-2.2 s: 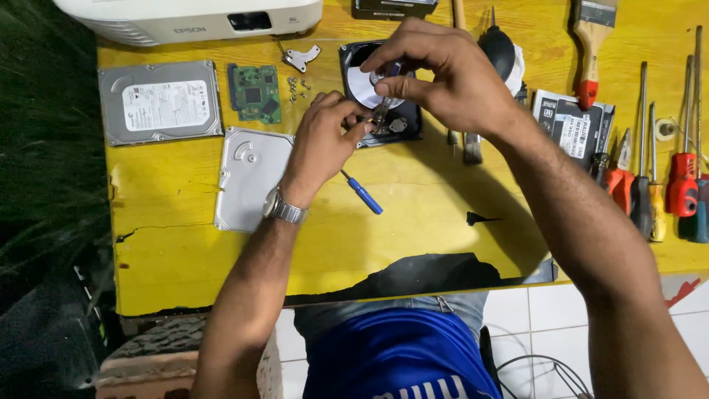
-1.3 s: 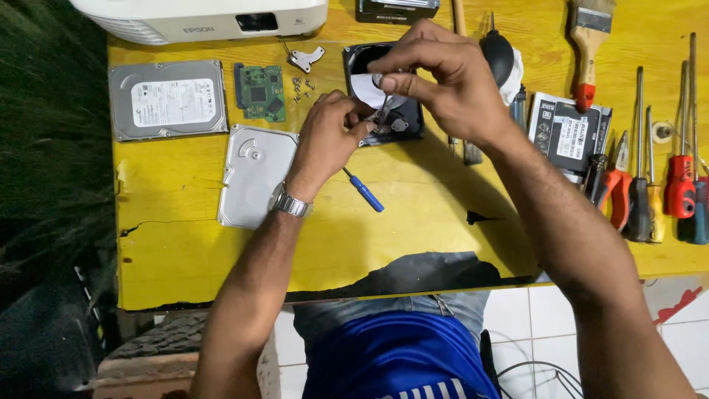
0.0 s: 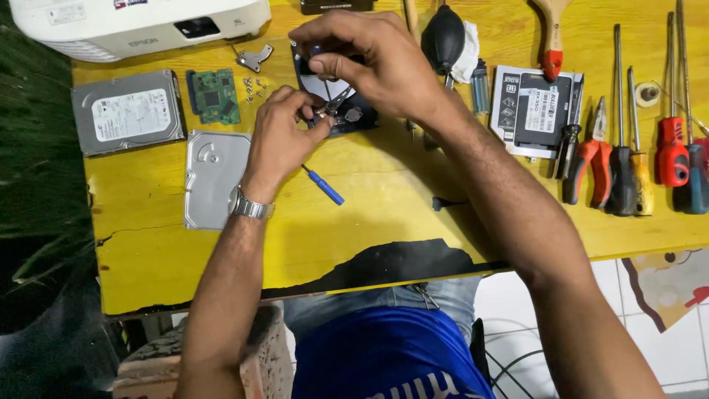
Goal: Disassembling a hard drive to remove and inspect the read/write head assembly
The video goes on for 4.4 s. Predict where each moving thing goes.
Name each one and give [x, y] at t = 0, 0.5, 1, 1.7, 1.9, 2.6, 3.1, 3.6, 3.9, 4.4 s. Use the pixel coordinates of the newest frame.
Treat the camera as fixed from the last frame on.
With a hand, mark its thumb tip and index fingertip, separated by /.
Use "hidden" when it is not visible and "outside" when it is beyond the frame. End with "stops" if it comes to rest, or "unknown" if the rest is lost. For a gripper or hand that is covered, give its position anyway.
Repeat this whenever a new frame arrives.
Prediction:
left hand: [328, 120]/[316, 115] [321, 117]/[313, 113] [325, 118]/[314, 108] [326, 119]/[314, 105] [325, 117]/[317, 99] [326, 118]/[313, 107] stops
right hand: [306, 61]/[295, 34] [310, 57]/[293, 41] [307, 70]/[286, 58] [324, 52]/[302, 41] [327, 51]/[312, 34] [313, 68]/[300, 43] [315, 63]/[298, 36] [321, 58]/[301, 37] [318, 54]/[297, 28] [326, 53]/[303, 28]

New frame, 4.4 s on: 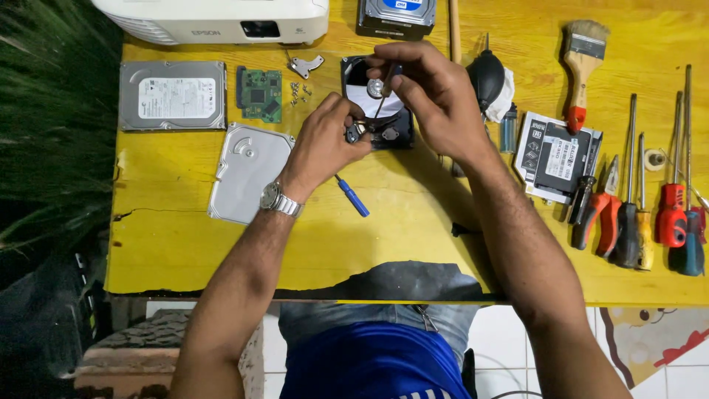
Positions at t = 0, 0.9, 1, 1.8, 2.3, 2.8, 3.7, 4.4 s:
small screwdriver with dark blue-purple handle: [391, 80] [402, 83] [397, 84] [397, 84] [388, 88] [388, 90] [488, 43] hidden
right hand: [396, 76]/[380, 51] [376, 80]/[405, 70] [379, 82]/[394, 68] [380, 88]/[392, 65] [373, 93]/[376, 67] [380, 91]/[372, 62] [506, 3]/[491, 12] [400, 129]/[408, 124]

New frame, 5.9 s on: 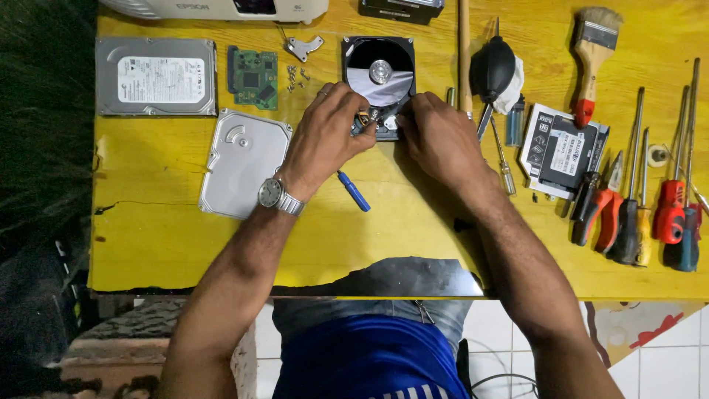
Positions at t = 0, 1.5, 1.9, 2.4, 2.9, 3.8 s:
metal read/write head actuator arm: [372, 114] [393, 116] [397, 118] [393, 115] [405, 125] [382, 122]
curved silver magnet bracket: hidden hidden hidden [401, 132] [380, 70] [294, 48]
left hand: [373, 124]/[364, 108] [389, 123]/[384, 106] [390, 124]/[386, 108] [388, 125]/[384, 106] [395, 135]/[392, 116] [388, 126]/[375, 110]
right hand: [409, 126]/[415, 117] [412, 117]/[412, 111] [405, 128]/[407, 134] [404, 132]/[410, 136] [401, 85]/[401, 88] [324, 48]/[342, 61]

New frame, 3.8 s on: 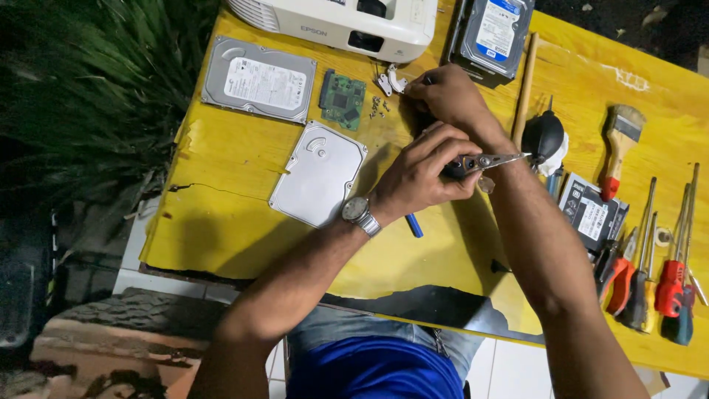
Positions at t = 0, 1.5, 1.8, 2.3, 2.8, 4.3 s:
metal read/write head actuator arm: [476, 163] [502, 174] [491, 171] [483, 164] [490, 183] [492, 190]
small screwdriver with dark blue-purple handle: hidden [555, 181] [534, 177] [535, 169] stops
left hand: [479, 167]/[475, 152] [493, 181]/[497, 166] [483, 178]/[486, 164] [478, 176]/[475, 159] [484, 194]/[484, 176] [488, 197]/[488, 177]
right hand: [407, 89]/[419, 103] [549, 193]/[560, 164] [528, 191]/[544, 160] [499, 188]/[496, 163] [518, 181]/[504, 176] [507, 191]/[504, 182]

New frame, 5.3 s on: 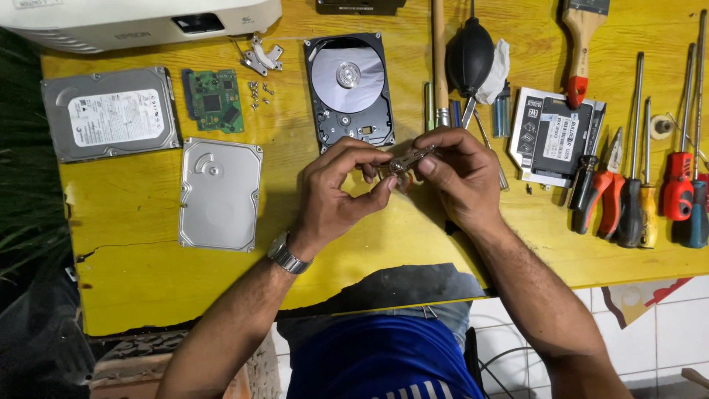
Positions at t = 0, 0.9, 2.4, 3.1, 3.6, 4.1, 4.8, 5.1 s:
left hand: [392, 179]/[388, 153] [394, 180]/[388, 157] [387, 173]/[387, 179] [387, 173]/[381, 188] [388, 173]/[382, 188] [388, 173]/[382, 188] [386, 169]/[388, 184] [376, 160]/[385, 174]

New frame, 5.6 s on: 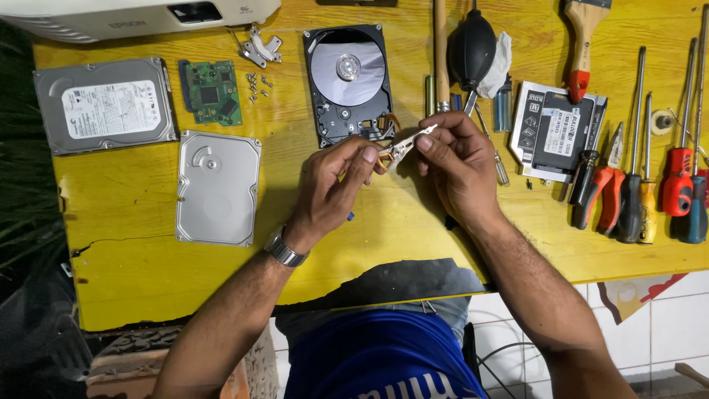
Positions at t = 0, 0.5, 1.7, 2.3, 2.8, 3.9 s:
left hand: [369, 151]/[383, 162] [386, 164]/[385, 161] [370, 154]/[378, 166] stops

